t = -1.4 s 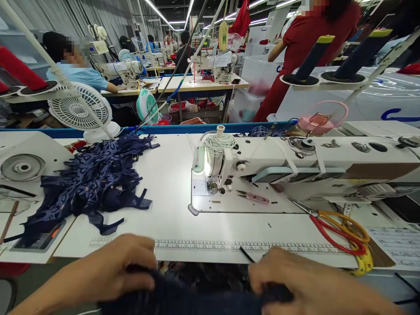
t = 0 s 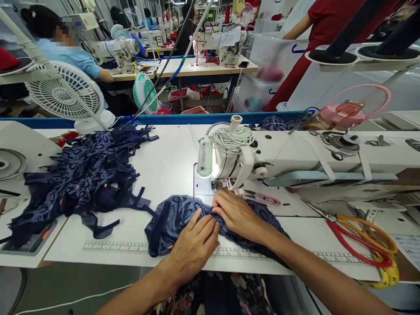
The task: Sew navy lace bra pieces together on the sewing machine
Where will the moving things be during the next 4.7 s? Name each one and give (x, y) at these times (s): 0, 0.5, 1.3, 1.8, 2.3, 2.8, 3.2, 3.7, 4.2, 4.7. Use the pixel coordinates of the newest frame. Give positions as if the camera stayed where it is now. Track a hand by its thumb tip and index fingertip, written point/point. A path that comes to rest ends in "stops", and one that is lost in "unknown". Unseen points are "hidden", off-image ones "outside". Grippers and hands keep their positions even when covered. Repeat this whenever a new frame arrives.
navy lace bra: (210, 216) (210, 215) (215, 216) (214, 212) (213, 211) (213, 211) (216, 215) (215, 230) (208, 230) (215, 229)
left hand: (218, 239)/(222, 225) (214, 240)/(223, 226) (212, 204)/(215, 205) (206, 198)/(207, 194) (214, 223)/(219, 212) (211, 226)/(219, 214) (210, 214)/(218, 202) (202, 210)/(209, 213) (222, 235)/(229, 255) (216, 217)/(217, 221)
right hand: (216, 206)/(216, 210) (214, 202)/(213, 206) (218, 204)/(214, 203) (226, 207)/(218, 203) (216, 197)/(215, 200) (213, 195)/(214, 197) (226, 199)/(224, 198) (227, 221)/(222, 221) (227, 222)/(218, 219) (255, 203)/(248, 197)

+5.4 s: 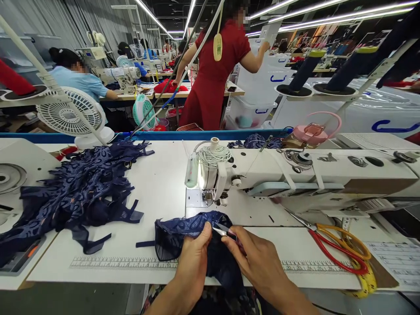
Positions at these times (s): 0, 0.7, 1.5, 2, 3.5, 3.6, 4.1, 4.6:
navy lace bra: (205, 234) (204, 236) (205, 236) (200, 236) (198, 240) (197, 239) (201, 237) (201, 238)
pink thread snips: (225, 233) (226, 232) (230, 236) (235, 242) (238, 255) (236, 254) (241, 240) (245, 250)
left hand: (209, 220)/(214, 223) (211, 222)/(219, 230) (217, 229)/(222, 223) (218, 237)/(219, 225) (221, 243)/(221, 244) (223, 247)/(222, 250) (223, 242)/(223, 246) (223, 243)/(224, 246)
right hand: (228, 238)/(229, 237) (229, 237)/(229, 236) (232, 240)/(233, 237) (233, 244)/(238, 247) (237, 255)/(230, 252) (236, 252)/(230, 252) (231, 243)/(238, 253) (238, 251)/(242, 258)

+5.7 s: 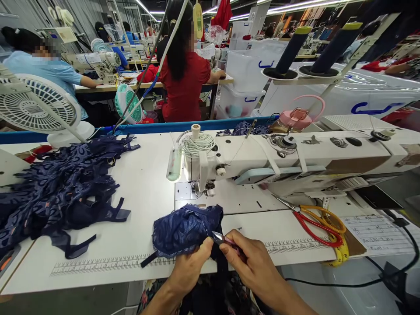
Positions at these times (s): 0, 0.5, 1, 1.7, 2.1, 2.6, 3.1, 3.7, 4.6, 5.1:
navy lace bra: (192, 229) (188, 231) (192, 231) (192, 234) (191, 235) (193, 241) (190, 241) (194, 248) (187, 258) (188, 261)
pink thread snips: (229, 244) (234, 248) (230, 232) (230, 245) (232, 250) (236, 252) (233, 258) (245, 215) (254, 212) (254, 212)
left hand: (209, 236)/(213, 238) (210, 237)/(214, 238) (211, 234)/(215, 235) (209, 240)/(212, 249) (210, 240)/(212, 249) (215, 252)/(215, 260) (216, 248)/(218, 250) (204, 237)/(206, 242) (192, 236)/(196, 227) (192, 235)/(195, 239)
right hand: (221, 244)/(232, 254) (229, 248)/(224, 238) (221, 233)/(228, 243) (228, 251)/(234, 259) (227, 252)/(229, 255) (232, 253)/(238, 259) (233, 255)/(224, 257) (241, 222)/(242, 215) (202, 236)/(198, 237) (203, 237)/(201, 238)

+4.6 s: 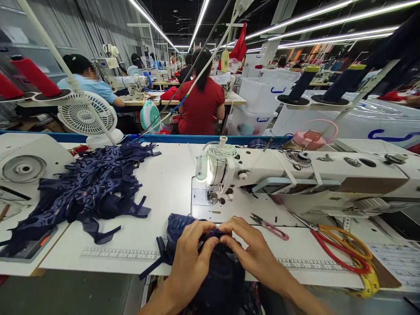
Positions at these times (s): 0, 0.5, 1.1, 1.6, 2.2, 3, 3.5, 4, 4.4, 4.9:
navy lace bra: (209, 254) (208, 257) (160, 204) (171, 201) (177, 191) (177, 187) stops
left hand: (213, 234)/(217, 227) (213, 233)/(215, 238) (183, 209)/(189, 208) (197, 215)/(206, 209) (200, 207)/(207, 207) (200, 201)/(204, 205) (199, 202)/(207, 203) (200, 202)/(207, 204) (198, 201)/(208, 202) (196, 200)/(206, 204)
right hand: (224, 235)/(220, 235) (223, 237)/(221, 238) (198, 201)/(190, 201) unknown

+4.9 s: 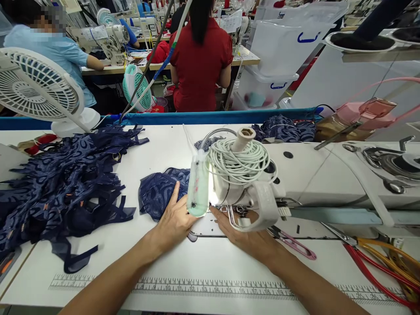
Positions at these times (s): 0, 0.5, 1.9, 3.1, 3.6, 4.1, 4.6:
navy lace bra: (164, 192) (163, 191) (153, 201) outside outside outside outside
left hand: (192, 211)/(206, 215) (193, 211)/(209, 207) (182, 199)/(184, 203) outside/(227, 303) outside outside outside

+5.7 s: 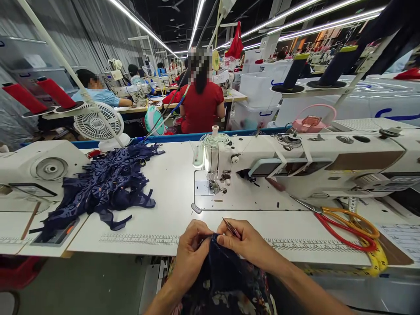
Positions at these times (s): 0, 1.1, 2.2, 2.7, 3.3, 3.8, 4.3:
navy lace bra: (222, 267) (219, 275) (227, 282) (229, 283) (233, 289) (234, 290) (235, 291)
pink thread snips: (232, 229) (227, 255) (233, 253) (234, 255) (236, 257) (236, 259) (237, 261)
left hand: (213, 237)/(213, 238) (215, 237)/(218, 246) (221, 242)/(221, 253) (222, 245)/(222, 257) (223, 252)/(224, 262) (224, 255)/(226, 263) (225, 258)/(228, 266)
right hand: (214, 238)/(221, 241) (227, 258)/(232, 266) (234, 258)/(239, 271) (235, 261)/(240, 274) (236, 262)/(240, 275) (237, 263)/(242, 278) (237, 261)/(248, 282)

